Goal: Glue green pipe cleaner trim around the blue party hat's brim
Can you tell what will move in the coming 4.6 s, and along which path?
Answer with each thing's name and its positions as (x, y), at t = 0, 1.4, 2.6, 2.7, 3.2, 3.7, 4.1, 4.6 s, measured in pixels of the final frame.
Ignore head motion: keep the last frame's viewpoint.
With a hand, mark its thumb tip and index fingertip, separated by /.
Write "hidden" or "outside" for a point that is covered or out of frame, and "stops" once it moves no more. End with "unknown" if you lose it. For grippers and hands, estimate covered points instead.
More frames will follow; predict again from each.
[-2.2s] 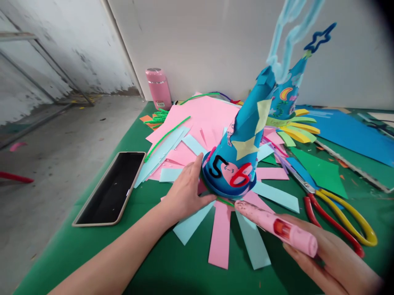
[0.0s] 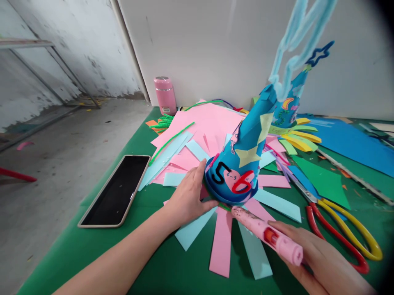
pink hot glue gun: (268, 234) (265, 233) (264, 233) (269, 235) (255, 229) (268, 233) (257, 227) (254, 225)
right hand: (289, 256)/(272, 226) (283, 253)/(266, 224) (282, 253)/(267, 225) (286, 257)/(272, 227) (275, 248)/(260, 221) (284, 258)/(270, 225) (274, 247)/(259, 219) (272, 243)/(257, 217)

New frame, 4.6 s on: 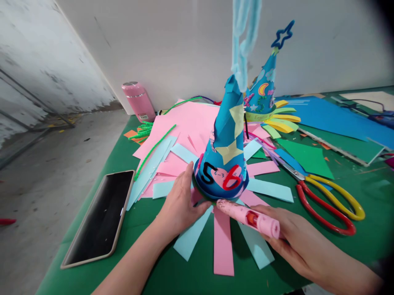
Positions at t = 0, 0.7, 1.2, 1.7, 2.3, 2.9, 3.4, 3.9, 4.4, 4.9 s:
pink hot glue gun: (250, 218) (258, 218) (255, 218) (266, 219) (274, 218) (261, 218) (260, 218) (274, 218) (282, 217) (287, 213)
green pipe cleaner trim: (214, 202) (217, 203) (216, 203) (220, 205) (224, 207) (219, 204) (218, 204) (224, 206) (229, 208) (232, 209)
right hand: (269, 232)/(251, 210) (275, 235)/(257, 213) (274, 233)/(255, 212) (283, 239)/(265, 212) (290, 239)/(271, 211) (279, 235)/(260, 211) (277, 235)/(258, 211) (289, 239)/(271, 211) (297, 237)/(282, 211) (299, 237)/(285, 212)

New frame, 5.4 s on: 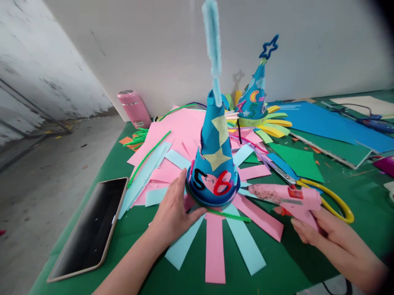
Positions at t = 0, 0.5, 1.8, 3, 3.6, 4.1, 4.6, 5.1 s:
pink hot glue gun: (292, 199) (323, 161) (313, 167) stops
green pipe cleaner trim: (226, 216) (226, 215) (223, 215) (221, 208) (221, 208) (220, 209) (220, 208) (225, 205)
left hand: (203, 207)/(186, 169) (202, 206)/(186, 168) (202, 207)/(187, 168) (203, 208)/(187, 169) (202, 208)/(186, 169) (203, 208)/(187, 170) (203, 209)/(187, 169) (217, 205)/(185, 171)
right hand: (293, 223)/(282, 205) (326, 172)/(322, 168) (243, 217)/(243, 220) (240, 201)/(242, 201) (240, 198)/(243, 199) (238, 201)/(240, 201) (238, 197)/(243, 185) (237, 197)/(233, 157)

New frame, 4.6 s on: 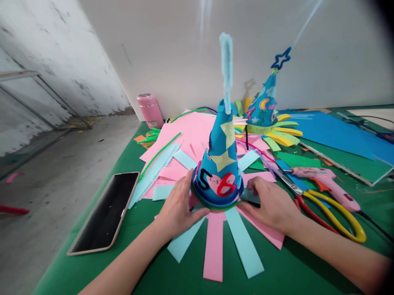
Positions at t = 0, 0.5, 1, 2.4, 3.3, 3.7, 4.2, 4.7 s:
blue party hat with crown topper and paper-strip brim: (220, 159) (217, 159) (211, 163) (218, 162) (216, 162) stops
green pipe cleaner trim: (222, 210) (227, 207) (212, 217) stops
left hand: (206, 208)/(194, 169) (219, 207)/(192, 170) (204, 213)/(191, 163) (197, 209)/(183, 166) (190, 202)/(184, 168) (191, 202)/(184, 167) (198, 219)/(192, 196) (201, 220)/(196, 199)
right hand: (241, 201)/(247, 189) (240, 201)/(238, 161) (223, 214)/(231, 167) (226, 210)/(237, 168) stops

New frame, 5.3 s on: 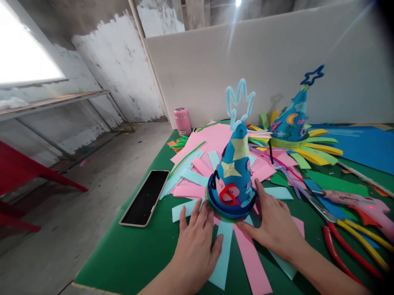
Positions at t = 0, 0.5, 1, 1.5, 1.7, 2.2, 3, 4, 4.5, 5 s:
pink hot glue gun: (368, 206) (368, 206) (368, 206) (368, 206) (368, 206) (368, 206) (368, 206) (371, 206) (333, 224) (283, 247)
left hand: (218, 233)/(215, 209) (220, 232)/(216, 212) (224, 237)/(219, 214) (230, 243)/(223, 218) (226, 238)/(223, 220) (224, 214)/(208, 174) (218, 211)/(211, 172) (216, 209)/(211, 172) (216, 212)/(212, 172) (215, 214)/(212, 174)
right hand: (242, 216)/(256, 178) (242, 216)/(256, 178) (242, 216)/(256, 178) (241, 217)/(256, 178) (241, 217)/(256, 178) (241, 217)/(256, 179) (261, 212)/(275, 179) (371, 216)/(382, 219) unknown

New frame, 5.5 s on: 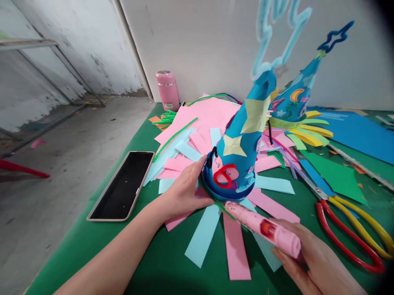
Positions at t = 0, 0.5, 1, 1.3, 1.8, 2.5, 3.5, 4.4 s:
pink hot glue gun: (266, 229) (257, 231) (254, 230) (256, 230) (262, 229) (270, 231) (279, 233) (287, 232)
right hand: (279, 249)/(270, 224) (275, 244)/(263, 226) (270, 242)/(258, 224) (271, 243)/(259, 225) (273, 242)/(262, 224) (278, 251)/(270, 226) (287, 252)/(279, 228) (296, 254)/(286, 226)

